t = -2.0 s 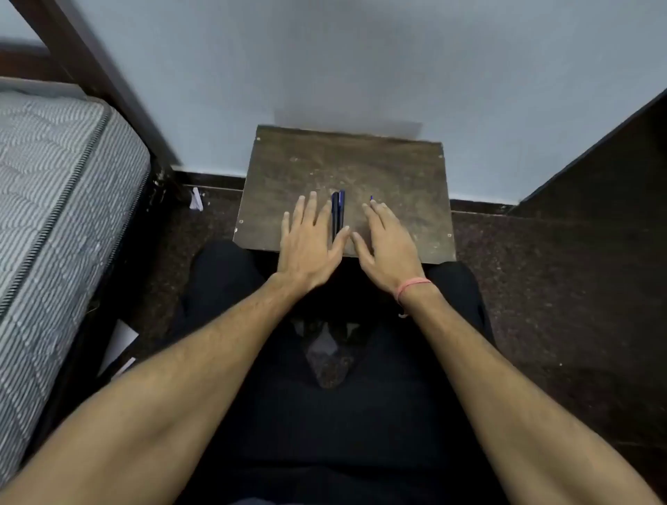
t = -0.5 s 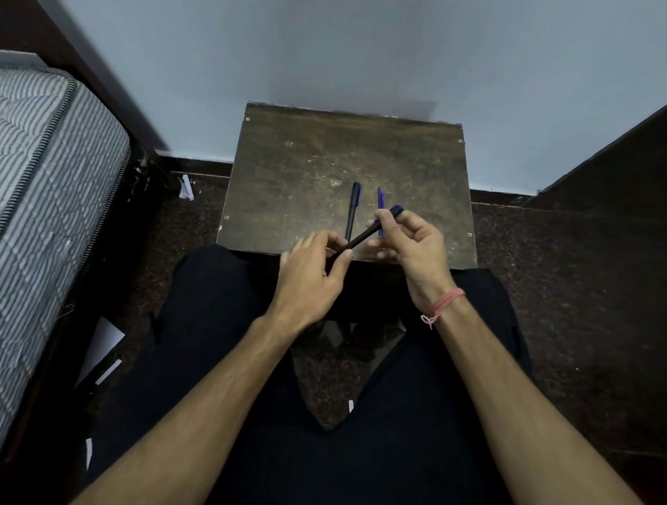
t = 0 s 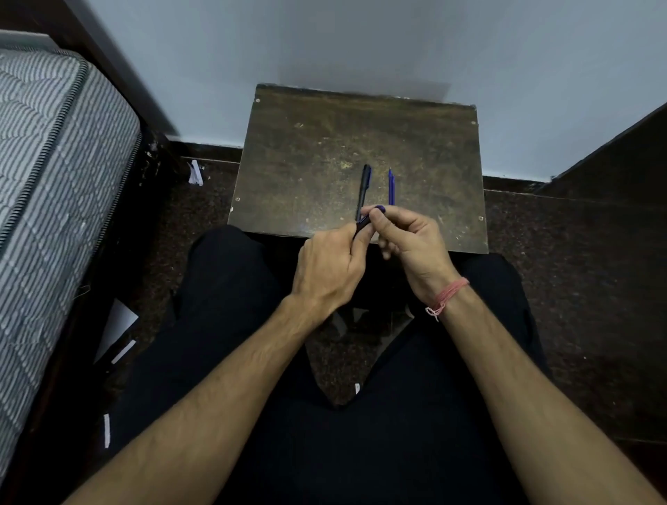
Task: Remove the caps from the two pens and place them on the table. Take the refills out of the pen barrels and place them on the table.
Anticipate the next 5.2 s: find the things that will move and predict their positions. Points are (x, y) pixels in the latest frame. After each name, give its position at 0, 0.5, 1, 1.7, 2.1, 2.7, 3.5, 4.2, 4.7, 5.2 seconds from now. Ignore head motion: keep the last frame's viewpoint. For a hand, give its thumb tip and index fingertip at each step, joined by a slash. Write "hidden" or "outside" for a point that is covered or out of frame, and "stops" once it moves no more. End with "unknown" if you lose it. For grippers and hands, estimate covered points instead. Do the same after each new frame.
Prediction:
black pen barrel: (357, 228) (323, 216) (314, 200) (367, 233) (379, 236) (376, 237) (375, 229) (372, 246) (367, 249) (365, 247)
dark blue pen cap: (375, 212) (355, 166) (329, 170) stops
black and blue pen tip section: hidden (331, 198) (314, 186) (385, 213) (390, 219) (389, 214) (384, 212) (378, 203) stops
left hand: (367, 221)/(353, 253) (327, 208)/(326, 240) (309, 206)/(313, 230) (373, 233)/(382, 222) (376, 241)/(387, 242) (377, 233)/(391, 243) (374, 234)/(382, 238) (374, 232)/(390, 236) (370, 237)/(385, 239) (370, 236)/(382, 235)
right hand: (374, 218)/(366, 215) (357, 162)/(364, 153) (320, 166)/(329, 158) (378, 218)/(379, 212) (391, 209)/(379, 217) (394, 195)/(382, 207) (387, 199)/(375, 205) (384, 206)/(377, 199) (388, 192)/(382, 185) (384, 212)/(386, 196)

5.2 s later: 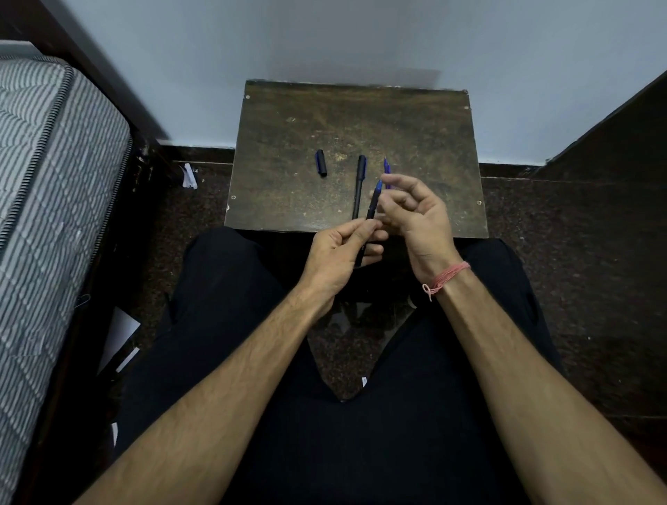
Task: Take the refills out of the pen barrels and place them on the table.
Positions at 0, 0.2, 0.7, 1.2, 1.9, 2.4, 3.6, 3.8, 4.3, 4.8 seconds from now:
black pen barrel: (365, 237) (366, 237) (364, 235) (365, 233) (314, 213) (314, 211) (339, 225) (318, 220) (278, 206) (280, 205)
black and blue pen tip section: (376, 195) (378, 195) (381, 195) (413, 175) (328, 198) stops
blue ink refill: hidden hidden hidden (385, 206) (321, 184) (323, 182) (376, 174) (354, 163) (297, 182) (299, 184)
left hand: (369, 226)/(381, 224) (371, 228)/(382, 225) (371, 219)/(384, 230) (369, 222)/(380, 234) (312, 204)/(327, 214) (314, 202)/(328, 215) (327, 205)/(359, 222) (309, 209)/(344, 217) (270, 202)/(302, 206) (273, 202)/(304, 207)
right hand: (382, 200)/(383, 185) (377, 193)/(379, 181) (382, 202)/(377, 191) (410, 183)/(410, 170) (322, 192)/(336, 188) (347, 165)/(350, 190) (363, 189)/(366, 191) (350, 171)/(357, 166) (299, 191)/(298, 188) (303, 186)/(307, 186)

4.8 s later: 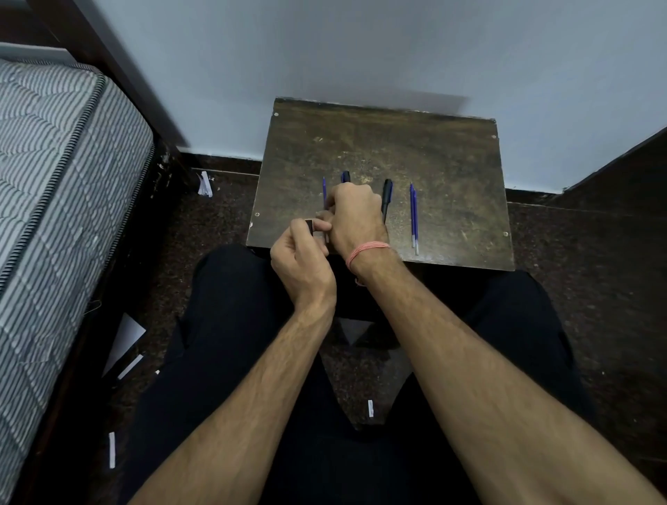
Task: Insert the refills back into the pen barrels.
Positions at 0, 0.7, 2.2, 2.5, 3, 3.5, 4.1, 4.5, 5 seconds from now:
black pen barrel: (310, 228) (387, 237) (393, 244) (395, 244) (395, 245) (403, 251) stops
blue ink refill: (415, 218) (415, 218) (467, 226) (467, 232) (462, 234) (470, 219) (467, 221) (451, 239) (441, 249)
left hand: (302, 225)/(333, 231) (381, 236)/(391, 234) (398, 253)/(389, 238) (400, 253)/(393, 237) (399, 254)/(393, 238) (409, 260)/(403, 245) (408, 259)/(403, 243) stops
right hand: (329, 207)/(332, 208) (427, 243)/(419, 234) (453, 243)/(455, 252) (451, 247)/(457, 255) (453, 242)/(455, 250) (429, 226)/(427, 226) (422, 232)/(419, 220) (421, 231)/(417, 218) (415, 234)/(414, 230)

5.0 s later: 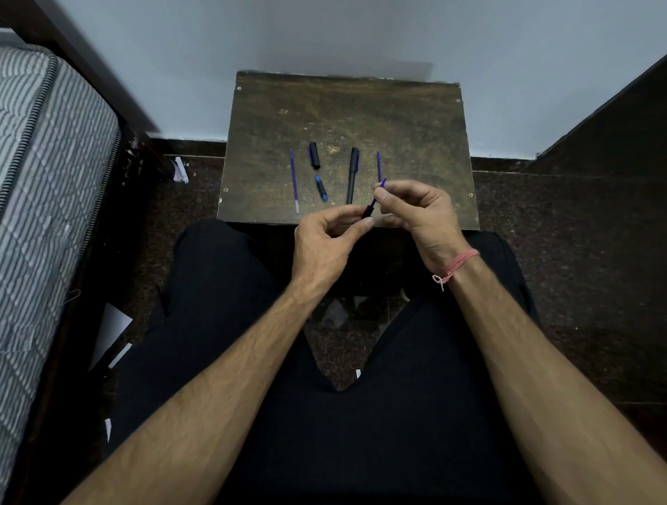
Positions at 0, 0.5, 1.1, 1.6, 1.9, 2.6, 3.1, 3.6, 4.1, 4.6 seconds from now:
black pen barrel: (367, 213) (356, 207) (325, 194) (308, 189) (317, 194) (359, 218) (360, 221) (362, 220) (366, 217) (370, 218)
black and blue pen tip section: (321, 187) (321, 187) (321, 187) (337, 179) (347, 173) (412, 185) (406, 187) (394, 194) (383, 199) (380, 201)
blue ink refill: (378, 193) (363, 186) (329, 169) (312, 165) (323, 171) (379, 203) (380, 206) (377, 208) hidden hidden
left hand: (370, 221)/(366, 205) (357, 215)/(354, 201) (330, 201)/(321, 190) (313, 196)/(306, 186) (322, 198)/(314, 189) (364, 223)/(359, 210) (365, 226)/(359, 213) (366, 224)/(361, 212) (366, 222)/(363, 211) (371, 225)/(365, 214)
right hand: (377, 196)/(378, 193) (369, 196)/(369, 188) (349, 181)/(342, 173) (322, 189)/(323, 193) (351, 183)/(355, 174) (407, 189)/(401, 186) (401, 192)/(395, 187) (388, 203)/(383, 197) (377, 202)/(377, 196) (379, 196)/(375, 190)

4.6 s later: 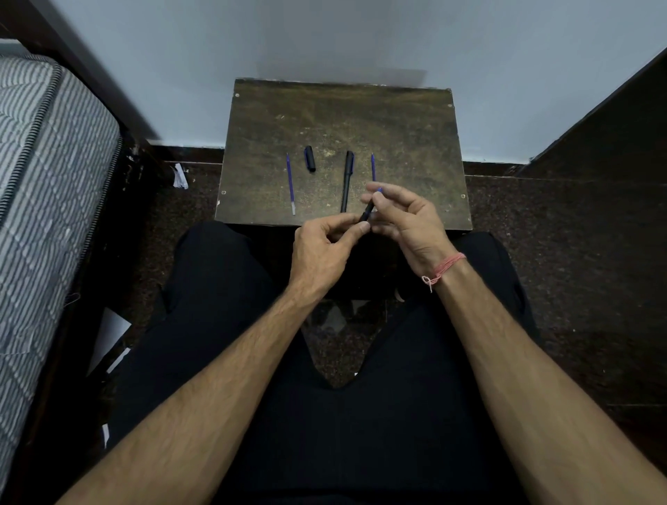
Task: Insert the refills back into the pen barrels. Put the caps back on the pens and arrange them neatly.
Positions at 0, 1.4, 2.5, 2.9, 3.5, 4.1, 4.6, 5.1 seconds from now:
black pen barrel: (364, 218) (364, 217) (369, 224) (364, 222) (369, 218) (318, 194) (303, 190) (359, 213)
dark blue pen cap: (310, 158) (310, 158) (310, 158) (310, 158) (310, 158) (310, 158) (307, 158) (416, 169)
black and blue pen tip section: (373, 201) (372, 199) (378, 202) (374, 196) (387, 189) (311, 162) (293, 156) (379, 186)
left hand: (365, 225)/(360, 215) (359, 221)/(371, 226) (369, 233)/(366, 230) (364, 229)/(361, 222) (361, 231)/(361, 223) (322, 205)/(321, 199) (306, 200)/(303, 196) (350, 224)/(349, 213)
right hand: (372, 196)/(369, 191) (371, 199)/(366, 192) (372, 200)/(367, 204) (364, 203)/(365, 200) (378, 191)/(377, 189) (345, 194)/(336, 178) (308, 169)/(312, 165) (412, 177)/(425, 164)

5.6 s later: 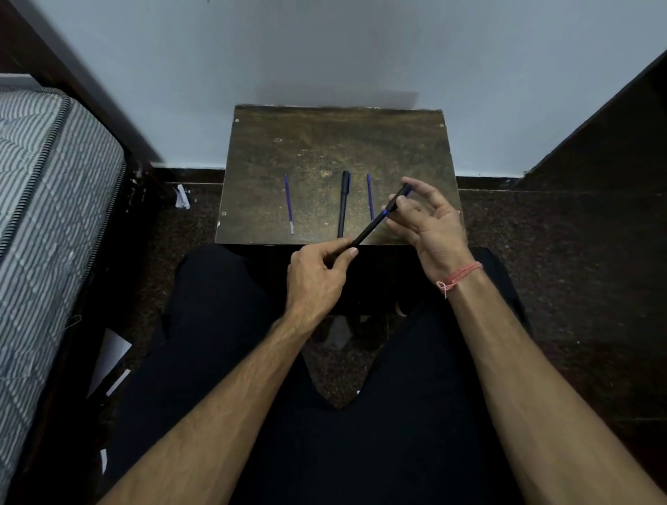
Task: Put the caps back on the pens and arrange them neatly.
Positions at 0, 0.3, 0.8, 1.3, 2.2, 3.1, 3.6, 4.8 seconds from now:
black pen barrel: (363, 235) (361, 237) (354, 227) (347, 214) (310, 210) (291, 214) stops
dark blue pen cap: (398, 198) (387, 208) (376, 191) (364, 175) (308, 171) (290, 180) stops
capped black pen: (343, 204) (343, 204) (343, 204) (343, 204) (343, 204) (343, 204) (343, 204) (325, 224)
left hand: (352, 248)/(349, 236) (351, 248)/(353, 239) (347, 240)/(347, 228) (342, 235)/(332, 226) (286, 199)/(279, 196) (279, 206)/(282, 199) (280, 206)/(279, 200) (328, 227)/(343, 224)
right hand: (398, 202)/(401, 183) (386, 204)/(385, 200) (363, 210)/(362, 199) (346, 210)/(354, 202) (302, 208)/(312, 198) (291, 208)/(294, 204) (302, 210)/(304, 199) (350, 230)/(354, 225)

